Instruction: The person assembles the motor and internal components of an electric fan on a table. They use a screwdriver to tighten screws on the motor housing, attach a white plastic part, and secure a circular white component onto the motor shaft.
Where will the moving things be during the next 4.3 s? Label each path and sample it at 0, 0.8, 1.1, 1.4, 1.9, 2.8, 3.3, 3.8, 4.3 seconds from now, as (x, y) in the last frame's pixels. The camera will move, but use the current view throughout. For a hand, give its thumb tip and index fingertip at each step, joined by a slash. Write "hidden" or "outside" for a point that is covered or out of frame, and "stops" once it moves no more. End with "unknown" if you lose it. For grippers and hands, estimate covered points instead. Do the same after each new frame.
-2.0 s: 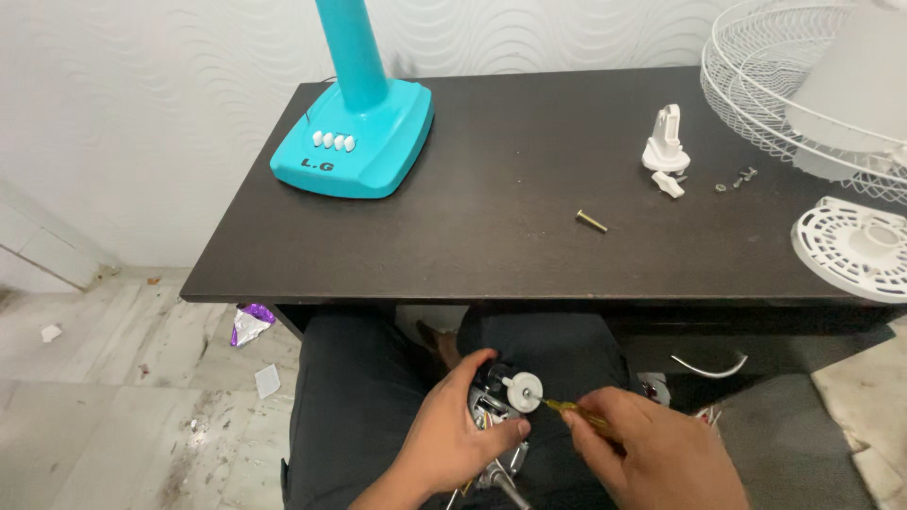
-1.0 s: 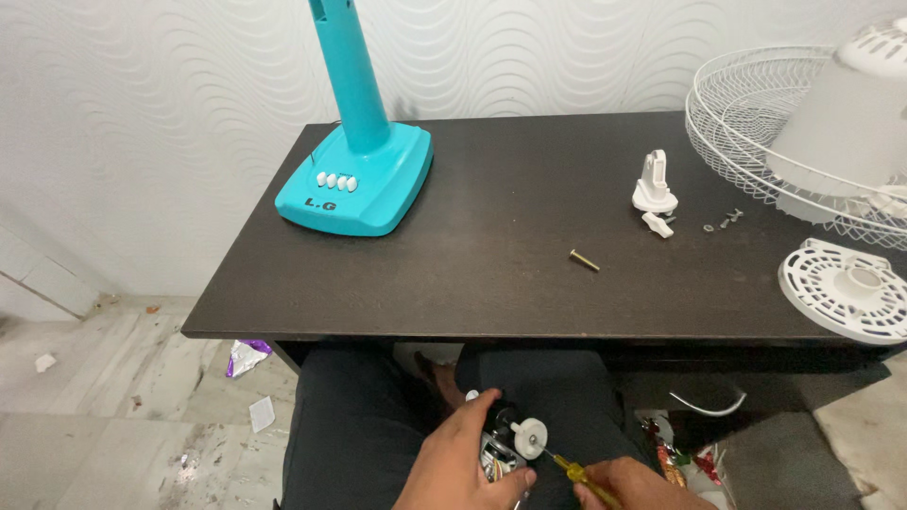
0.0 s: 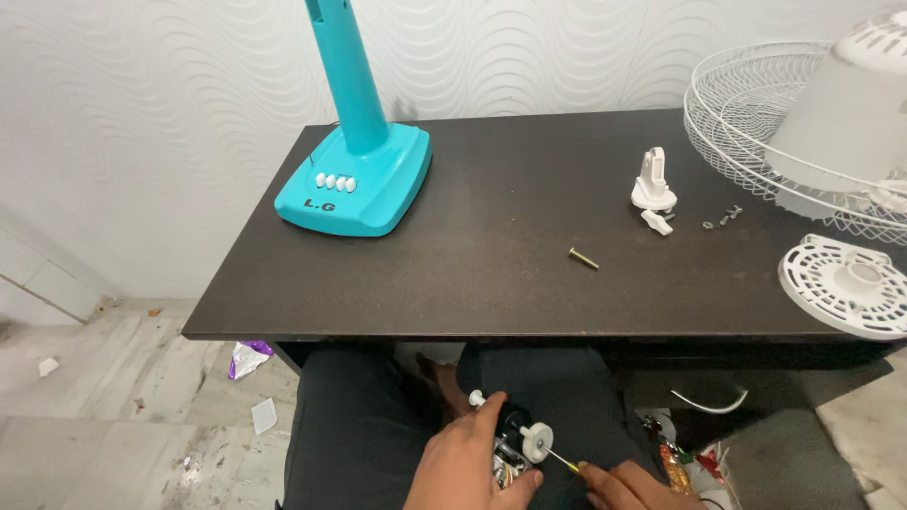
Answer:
left hand: (530, 475)/(493, 397) (528, 474)/(501, 397) (535, 477)/(498, 403) (533, 473)/(505, 405) (524, 467)/(503, 402) (526, 468)/(501, 391) (526, 468)/(502, 392) (520, 469)/(502, 396) (513, 460)/(492, 392)
right hand: (589, 488)/(579, 464) (584, 476)/(579, 457) (587, 497)/(575, 474) (580, 502)/(580, 470) (589, 471)/(584, 477) (578, 470)/(580, 458) (588, 496)/(573, 446) (576, 483)/(567, 449) (579, 467)/(570, 458)

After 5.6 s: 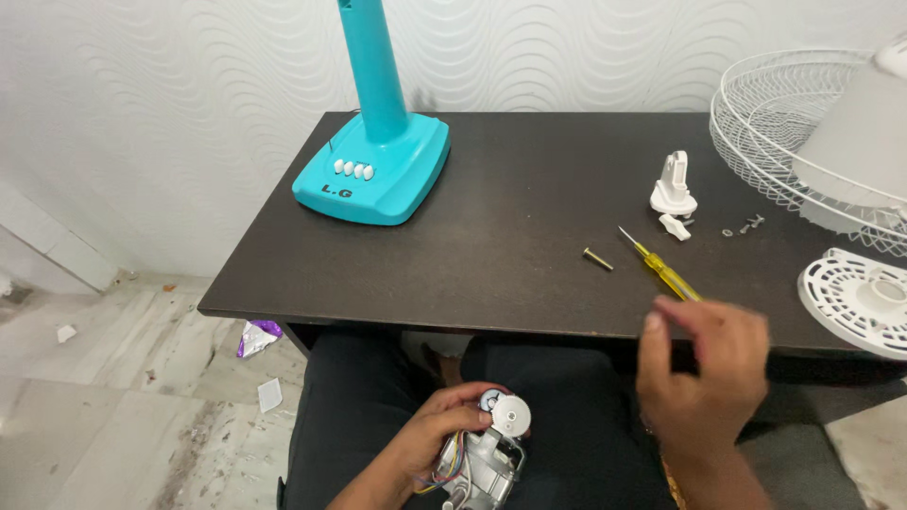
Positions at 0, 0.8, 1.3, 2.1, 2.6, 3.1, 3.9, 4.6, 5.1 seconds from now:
left hand: (487, 416)/(512, 399) (492, 419)/(498, 393) (488, 415)/(487, 395) (485, 419)/(489, 394) (485, 420)/(487, 392) stops
right hand: (651, 315)/(661, 308) (515, 450)/(519, 399) (514, 448)/(520, 397) (519, 452)/(518, 396) (514, 444)/(529, 395) (575, 431)/(568, 379) (539, 444)/(524, 390) (541, 454)/(533, 392) (554, 442)/(537, 380)

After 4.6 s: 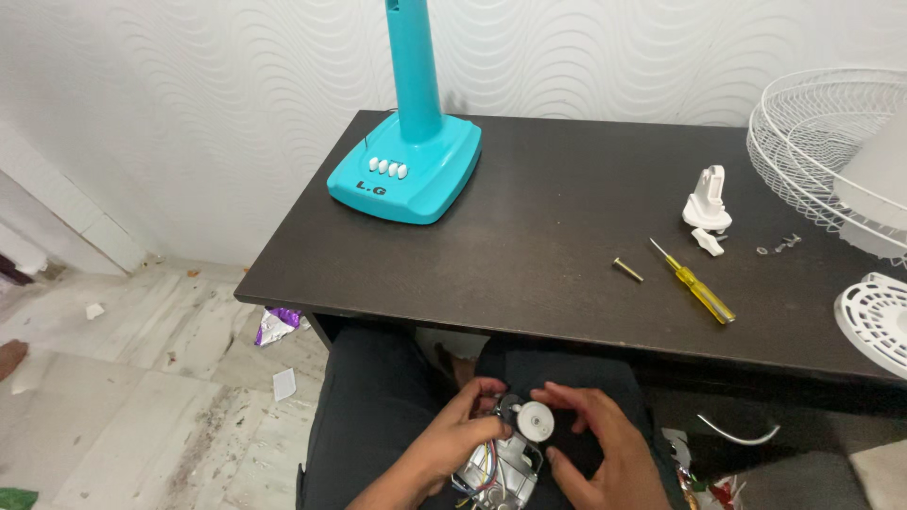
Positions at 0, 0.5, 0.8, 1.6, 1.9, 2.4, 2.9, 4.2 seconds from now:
left hand: (505, 426)/(506, 391) (504, 421)/(506, 387) (504, 425)/(506, 390) (505, 424)/(505, 385) (506, 428)/(504, 391) (505, 426)/(506, 388) (508, 425)/(505, 389) (517, 413)/(510, 386)
right hand: (558, 458)/(553, 395) (571, 447)/(557, 384) (559, 450)/(551, 389) (538, 445)/(541, 377) (541, 450)/(538, 382) (536, 449)/(536, 390) (537, 447)/(537, 388) (541, 447)/(548, 384)

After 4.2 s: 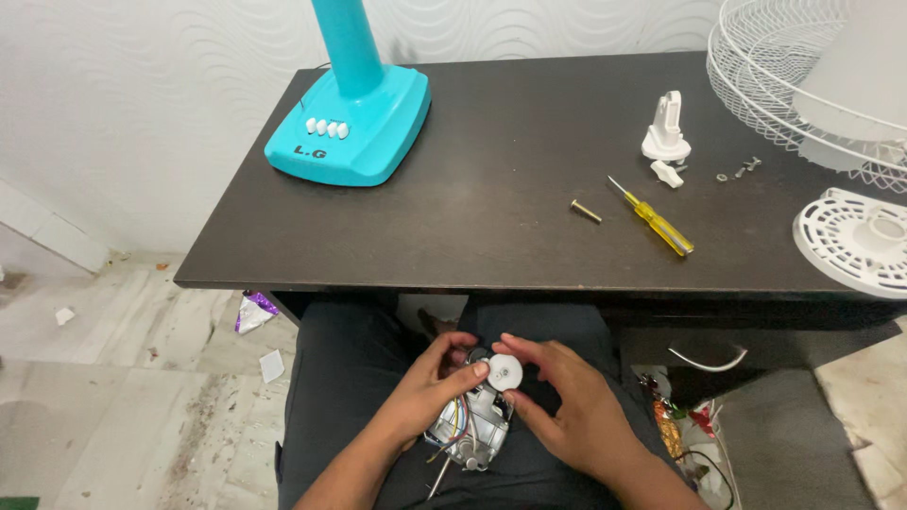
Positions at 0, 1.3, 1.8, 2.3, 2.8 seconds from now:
left hand: (483, 369)/(478, 344) (490, 391)/(478, 344) (488, 390)/(480, 345) (484, 385)/(476, 346) (485, 383)/(478, 343)
right hand: (505, 400)/(507, 336) (542, 388)/(516, 331) (522, 401)/(514, 337) (509, 393)/(513, 335) (505, 394)/(505, 332)

